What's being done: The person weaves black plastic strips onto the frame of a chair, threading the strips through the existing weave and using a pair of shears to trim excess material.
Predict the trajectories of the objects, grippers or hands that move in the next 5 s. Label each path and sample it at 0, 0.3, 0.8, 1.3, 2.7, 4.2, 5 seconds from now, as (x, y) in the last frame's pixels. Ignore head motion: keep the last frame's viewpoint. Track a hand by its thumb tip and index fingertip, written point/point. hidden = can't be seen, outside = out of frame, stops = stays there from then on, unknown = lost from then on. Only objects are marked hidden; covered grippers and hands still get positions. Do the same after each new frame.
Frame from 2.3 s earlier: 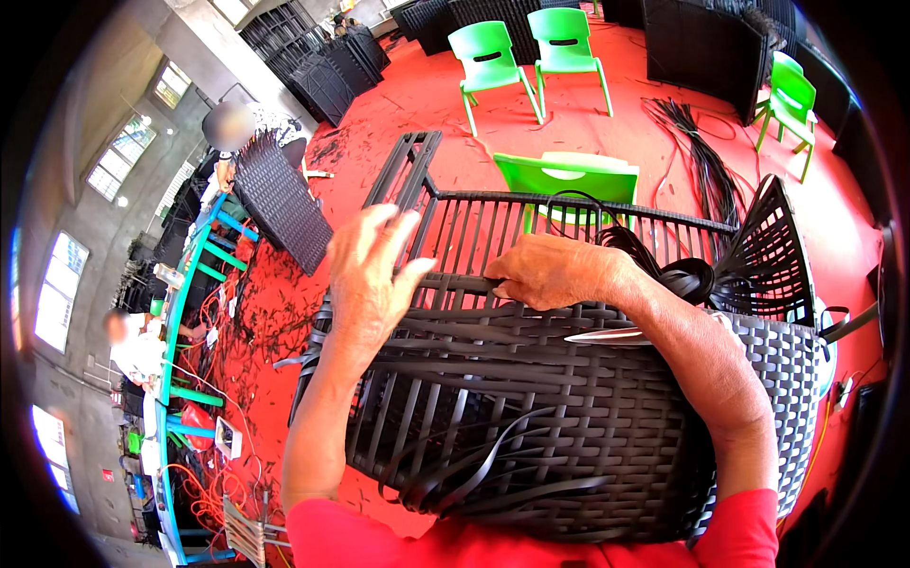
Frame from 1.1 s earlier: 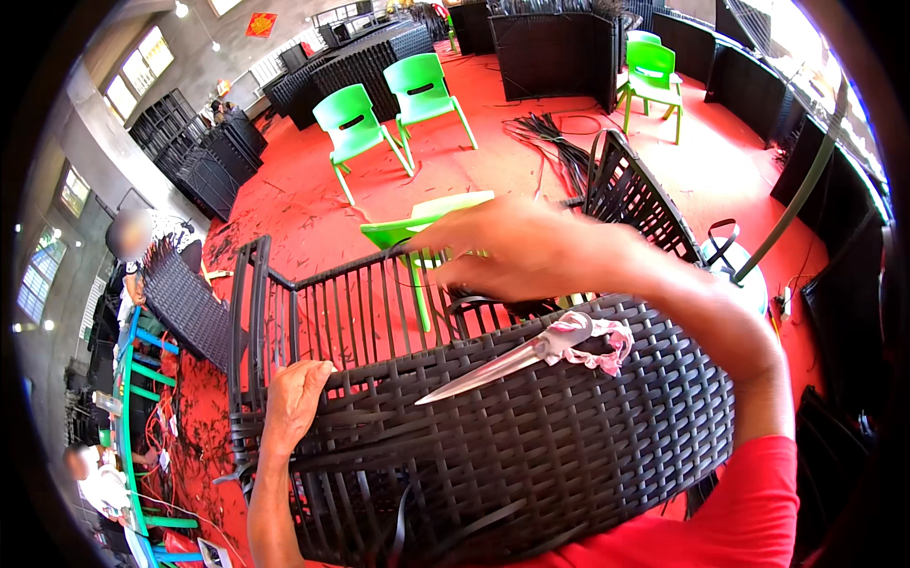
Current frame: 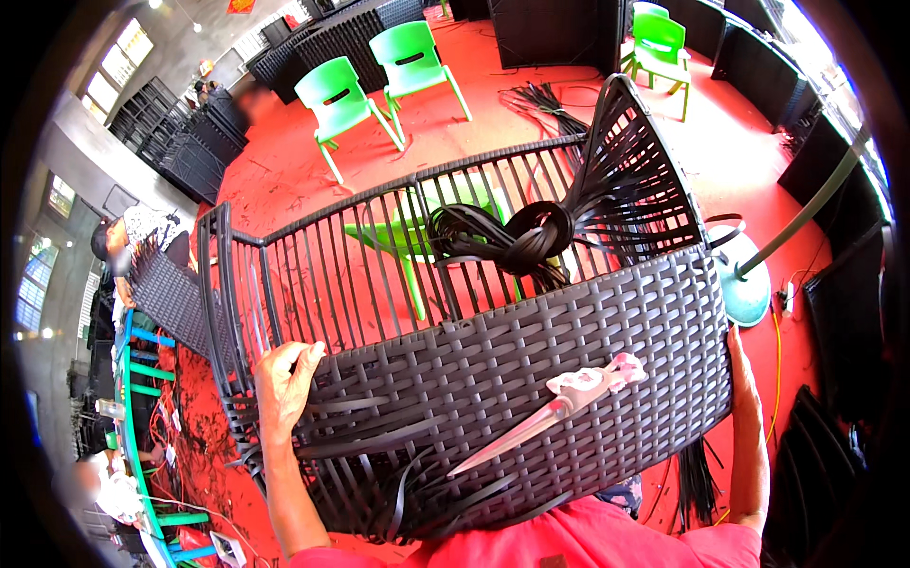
black woven chair frame: (476, 334) (451, 343) (410, 361) (405, 359) (504, 325) (439, 346) (511, 318)
shears with pink cloth-wrapped handles: (562, 406) (562, 406) (561, 441) (547, 449) (559, 442) stops
left hand: (318, 345)/(312, 357) (301, 348)/(303, 343) (250, 402)/(246, 399) (268, 387)/(262, 389) (152, 367)/(154, 369) (271, 400)/(262, 401) (141, 371)/(152, 372)
right hand: (734, 322)/(707, 322) (715, 354)/(722, 329) (599, 443)/(580, 435) (574, 456)/(563, 444) (467, 348)/(501, 318) (493, 338)/(524, 316) (459, 352)/(496, 323)

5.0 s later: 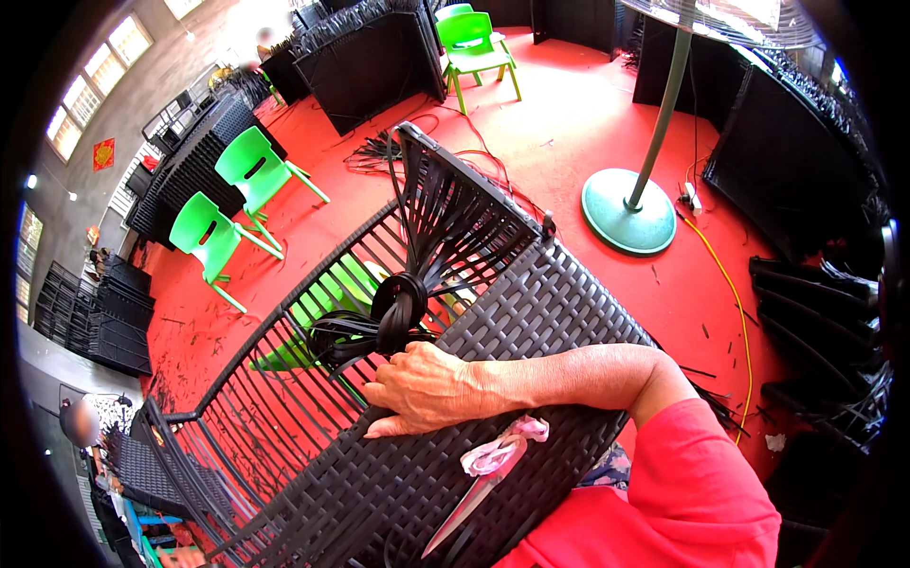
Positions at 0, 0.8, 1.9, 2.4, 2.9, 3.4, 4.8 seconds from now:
black woven chair frame: (405, 383) (403, 373) (452, 335) stops
left hand: (160, 555)/(169, 552) (188, 518)/(175, 520) (520, 265)/(513, 245) (519, 265)/(514, 244) (520, 263)/(514, 246) (515, 251)/(509, 241) (525, 269)/(514, 248)
right hand: (375, 434)/(395, 394) (378, 433)/(369, 393) (541, 227)/(535, 232) (543, 238)/(538, 230) (552, 244)/(537, 235) (545, 248)/(540, 236) (544, 258)/(540, 251)

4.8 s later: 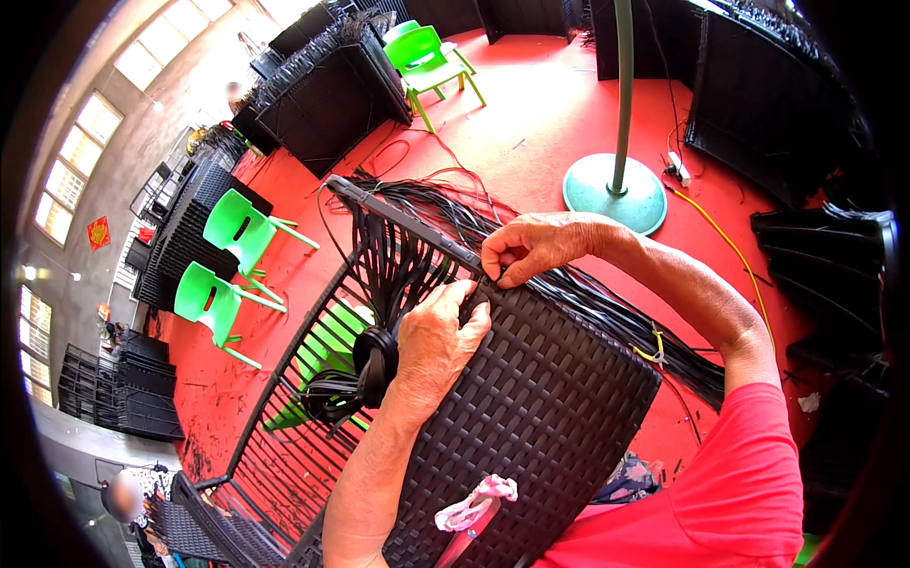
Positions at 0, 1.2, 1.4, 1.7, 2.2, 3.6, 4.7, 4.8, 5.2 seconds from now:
black woven chair frame: (415, 386) (420, 384) (417, 385) (416, 385) (419, 383) (412, 401) (389, 441) stops
left hand: (487, 305)/(473, 284) (474, 288)/(472, 270) (473, 290)/(473, 272) (474, 299)/(474, 280) (474, 287)/(468, 282) (435, 350)/(430, 378) (376, 409)/(392, 407) (377, 407)/(390, 399) (410, 410)/(402, 402)
right hand: (507, 289)/(503, 280) (514, 277)/(486, 264) (506, 278)/(485, 270) (500, 272)/(484, 264) (492, 268)/(489, 258) (484, 298)/(472, 271) (498, 293)/(485, 274) (499, 293)/(485, 274) (451, 372)/(426, 348)

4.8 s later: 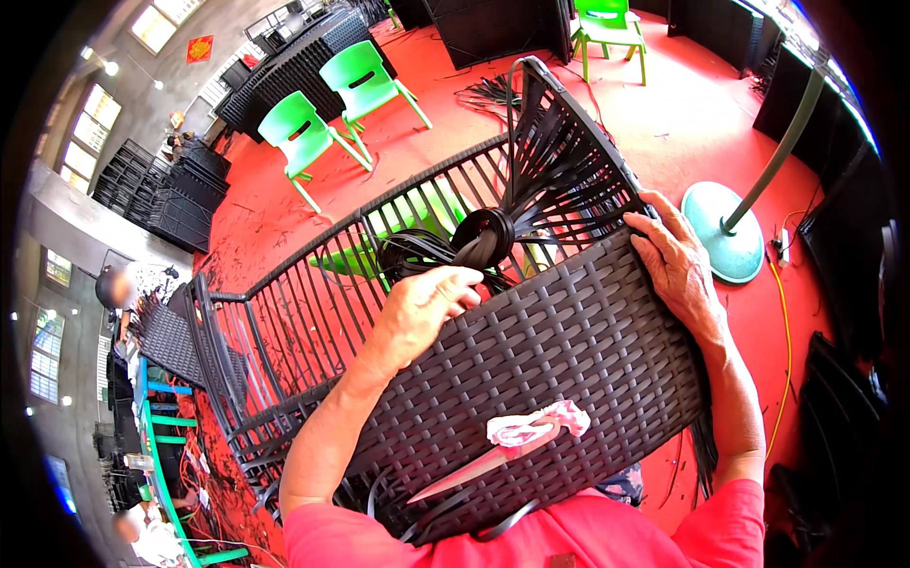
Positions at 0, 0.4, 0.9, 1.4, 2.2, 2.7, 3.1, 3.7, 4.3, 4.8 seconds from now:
black woven chair frame: (462, 327) (466, 324) (442, 337) (421, 343) (413, 348) (418, 349) (393, 358) (389, 361) stops
left hand: (478, 284)/(487, 284) (507, 303)/(501, 292) (436, 354)/(426, 335) (389, 361)/(387, 336) (394, 367)/(391, 347) (409, 361)/(399, 351) (358, 394)/(348, 366) (360, 390)/(352, 372) (371, 404)/(347, 368) (329, 406)/(318, 384)
right hand: (636, 241)/(633, 217) (570, 285)/(562, 250) (530, 302)/(518, 272) (481, 333)/(466, 305) (454, 345)/(446, 323) (456, 340)/(451, 320) (410, 366)/(398, 343) (407, 363)/(405, 346) (411, 384)/(392, 341) (412, 379)/(393, 339)

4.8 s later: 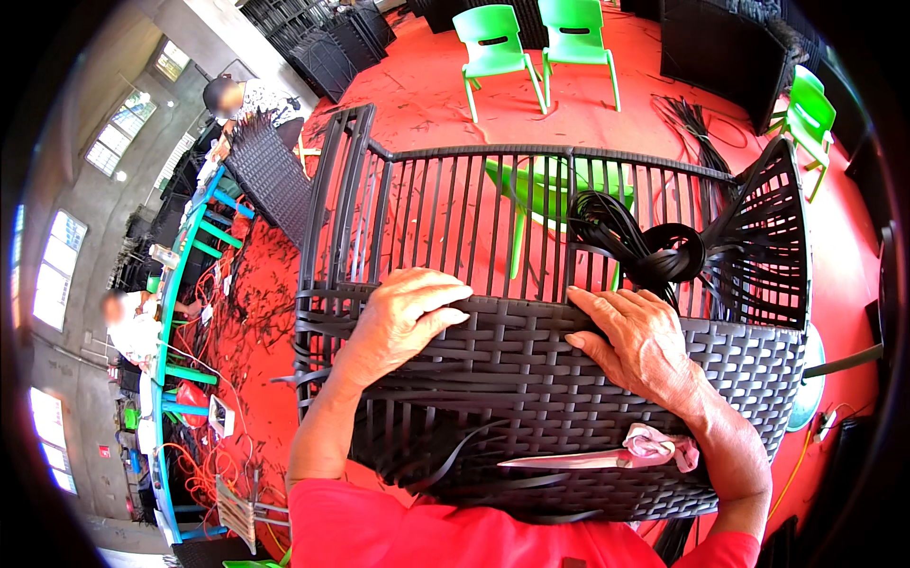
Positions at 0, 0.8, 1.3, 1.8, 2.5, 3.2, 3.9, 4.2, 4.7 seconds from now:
left hand: (461, 317)/(464, 289) (477, 321)/(490, 296) (466, 309)/(477, 281) (422, 305)/(431, 288) (412, 310)/(427, 288) (378, 300)/(380, 276) (376, 294)/(385, 277) (375, 291)/(386, 269) (428, 360)/(424, 307)

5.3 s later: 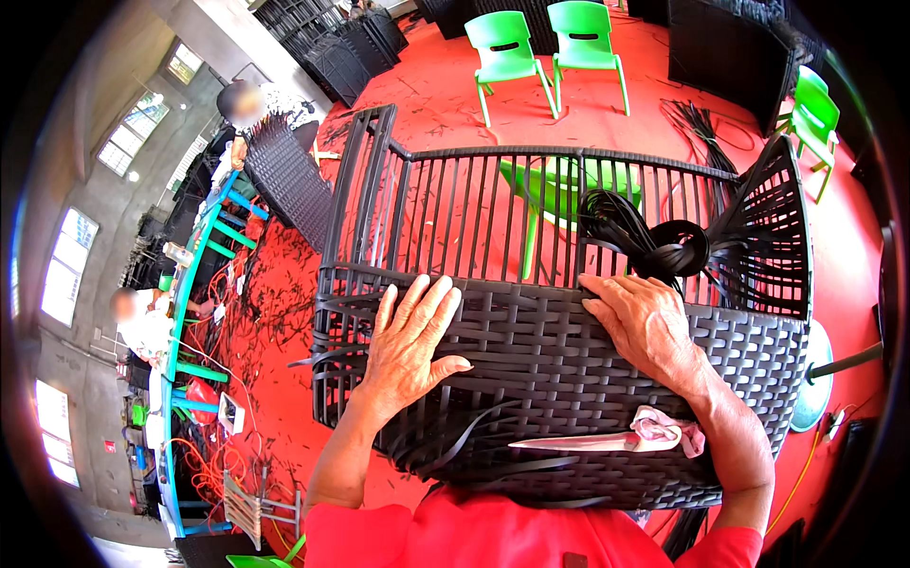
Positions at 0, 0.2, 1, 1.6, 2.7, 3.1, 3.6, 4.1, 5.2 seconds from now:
black woven chair frame: (562, 305) (559, 305) (572, 304) (572, 304) (572, 304) (572, 304) (571, 293) (596, 298) (567, 295)
shears with pink cloth-wrapped handles: (628, 442) (628, 442) (628, 442) (628, 442) (714, 432) (823, 392) hidden hidden hidden
left hand: (474, 368)/(457, 292) (485, 374)/(466, 292) (517, 370)/(490, 282) (551, 402)/(549, 312) (561, 449)/(580, 367) (324, 350)/(307, 324) (285, 337)/(300, 332) (279, 313)/(293, 323) (265, 349)/(274, 330)
right hand: (590, 307)/(592, 278) (590, 308)/(592, 280) (588, 368)/(593, 302) (625, 380)/(645, 304) (726, 443)/(726, 435) (806, 424)/(802, 414) (759, 432)/(768, 424) (726, 430)/(735, 421) (643, 483)/(641, 468)

